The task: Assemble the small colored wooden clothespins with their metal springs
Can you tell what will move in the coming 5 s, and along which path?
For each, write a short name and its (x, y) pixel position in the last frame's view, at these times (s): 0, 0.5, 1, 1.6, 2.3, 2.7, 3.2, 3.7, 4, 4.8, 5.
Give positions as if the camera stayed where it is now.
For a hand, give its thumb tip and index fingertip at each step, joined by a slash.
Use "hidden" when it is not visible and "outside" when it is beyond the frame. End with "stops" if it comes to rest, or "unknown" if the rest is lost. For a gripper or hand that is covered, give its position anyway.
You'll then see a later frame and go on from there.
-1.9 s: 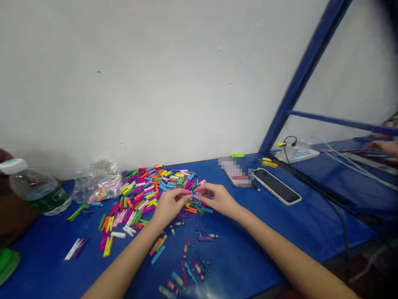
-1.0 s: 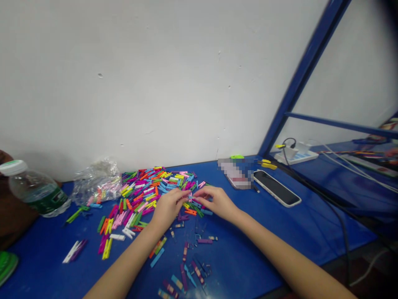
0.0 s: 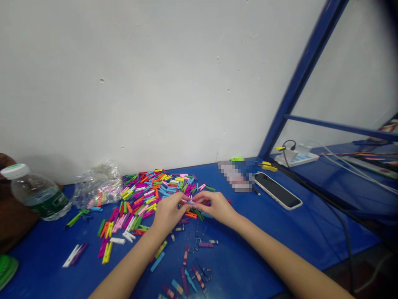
right hand: (194, 208)/(193, 203) (193, 206)/(192, 204) (195, 205)/(195, 202) (196, 203)/(196, 201) (197, 202)/(193, 201) (196, 202)/(195, 202) (196, 200)/(195, 202) (196, 200)/(193, 201) (196, 200)/(194, 202) stops

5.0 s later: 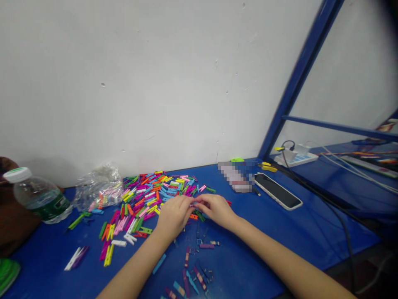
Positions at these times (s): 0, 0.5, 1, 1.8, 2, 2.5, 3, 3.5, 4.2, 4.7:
left hand: (193, 208)/(196, 201) (190, 207)/(190, 198) (190, 207)/(190, 198) (191, 206)/(188, 195) (191, 205)/(187, 194) (194, 205)/(188, 195) (195, 206)/(187, 198) (193, 205)/(190, 197) (175, 199)/(174, 197) (167, 196)/(165, 195)
right hand: (196, 205)/(194, 204) (195, 207)/(192, 205) (196, 206)/(192, 204) (198, 205)/(194, 205) (198, 203)/(194, 205) (197, 201)/(196, 206) (197, 200)/(199, 207) (197, 201)/(199, 208) (196, 219)/(195, 219) (184, 234)/(180, 235)

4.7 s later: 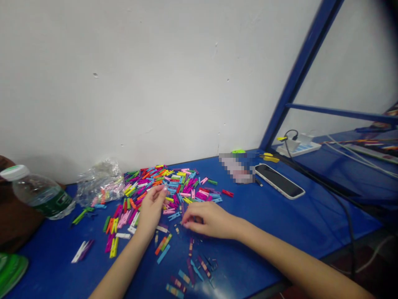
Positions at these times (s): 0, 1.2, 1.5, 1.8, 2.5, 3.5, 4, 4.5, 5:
light blue wooden clothespin piece: hidden (182, 234) (186, 217) (193, 201) (189, 209) (187, 202) stops
left hand: (168, 189)/(166, 188) (182, 200)/(180, 199) (183, 200)/(181, 201) (187, 204)/(187, 205) (184, 201)/(182, 203) (186, 202)/(184, 203) (187, 204)/(185, 207) (187, 207)/(186, 205) (187, 209)/(184, 201)
right hand: (186, 225)/(183, 226) (188, 234)/(188, 228) (194, 216)/(194, 213) (199, 203)/(200, 200) (191, 215)/(194, 206) (196, 203)/(191, 204) (189, 203)/(192, 206) (195, 197)/(197, 201) (194, 200)/(195, 202)

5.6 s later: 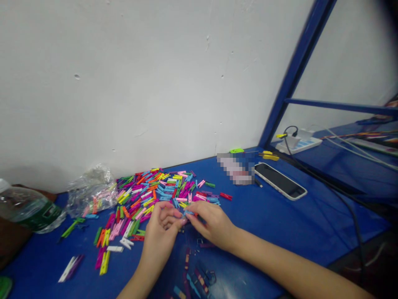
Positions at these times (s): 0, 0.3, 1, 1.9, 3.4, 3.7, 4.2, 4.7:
light blue wooden clothespin piece: (187, 213) (186, 214) (186, 215) (185, 214) (184, 216) (185, 221) (184, 219) (184, 225)
left hand: (184, 219)/(172, 209) (184, 219)/(170, 213) (184, 221)/(170, 215) (183, 219)/(178, 209) (182, 212)/(174, 202) (182, 215)/(182, 205) (185, 213)/(184, 211) (182, 213)/(183, 236)
right hand: (190, 218)/(186, 216) (190, 217)/(187, 216) (187, 212)/(191, 213) (186, 215)/(194, 211) (187, 224)/(191, 221) (185, 233)/(192, 232) (187, 227)/(200, 242) (186, 232)/(199, 246)

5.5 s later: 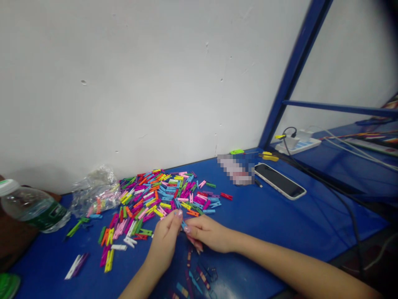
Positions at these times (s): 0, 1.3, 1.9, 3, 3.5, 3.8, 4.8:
left hand: (182, 213)/(179, 229) (184, 211)/(181, 225) (184, 211)/(181, 226) (182, 210)/(181, 233) (177, 209)/(182, 229) (175, 208)/(182, 228) (182, 210)/(181, 234)
right hand: (185, 228)/(195, 245) (188, 218)/(191, 238) (187, 219)/(192, 239) (187, 227)/(198, 236) (192, 213)/(195, 233) (191, 210)/(194, 230) (192, 221)/(195, 240)

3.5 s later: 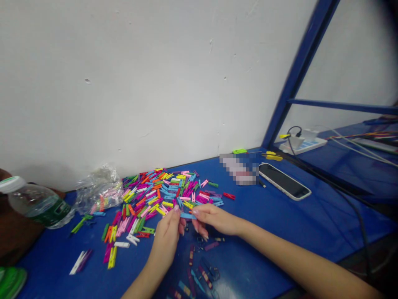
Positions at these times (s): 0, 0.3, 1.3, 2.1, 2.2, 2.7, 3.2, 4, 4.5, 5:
light blue wooden clothespin piece: (187, 216) (187, 216) (189, 220) (188, 222) (188, 222) (186, 220) (189, 221) (188, 226) stops
left hand: (180, 208)/(184, 227) (177, 207)/(184, 226) (184, 209)/(183, 233) (184, 211)/(184, 231) (183, 210)/(183, 231) (182, 208)/(179, 228) (184, 217)/(189, 226) (184, 214)/(184, 236) (186, 215)/(184, 236) (186, 212)/(183, 232)
right hand: (194, 212)/(197, 232) (194, 209)/(196, 228) (194, 220)/(197, 238) (194, 220)/(193, 238) (195, 222)/(194, 239) (190, 222)/(197, 232) (193, 219)/(200, 235) (187, 235)/(196, 244) (188, 235)/(198, 251) (187, 231)/(195, 246)

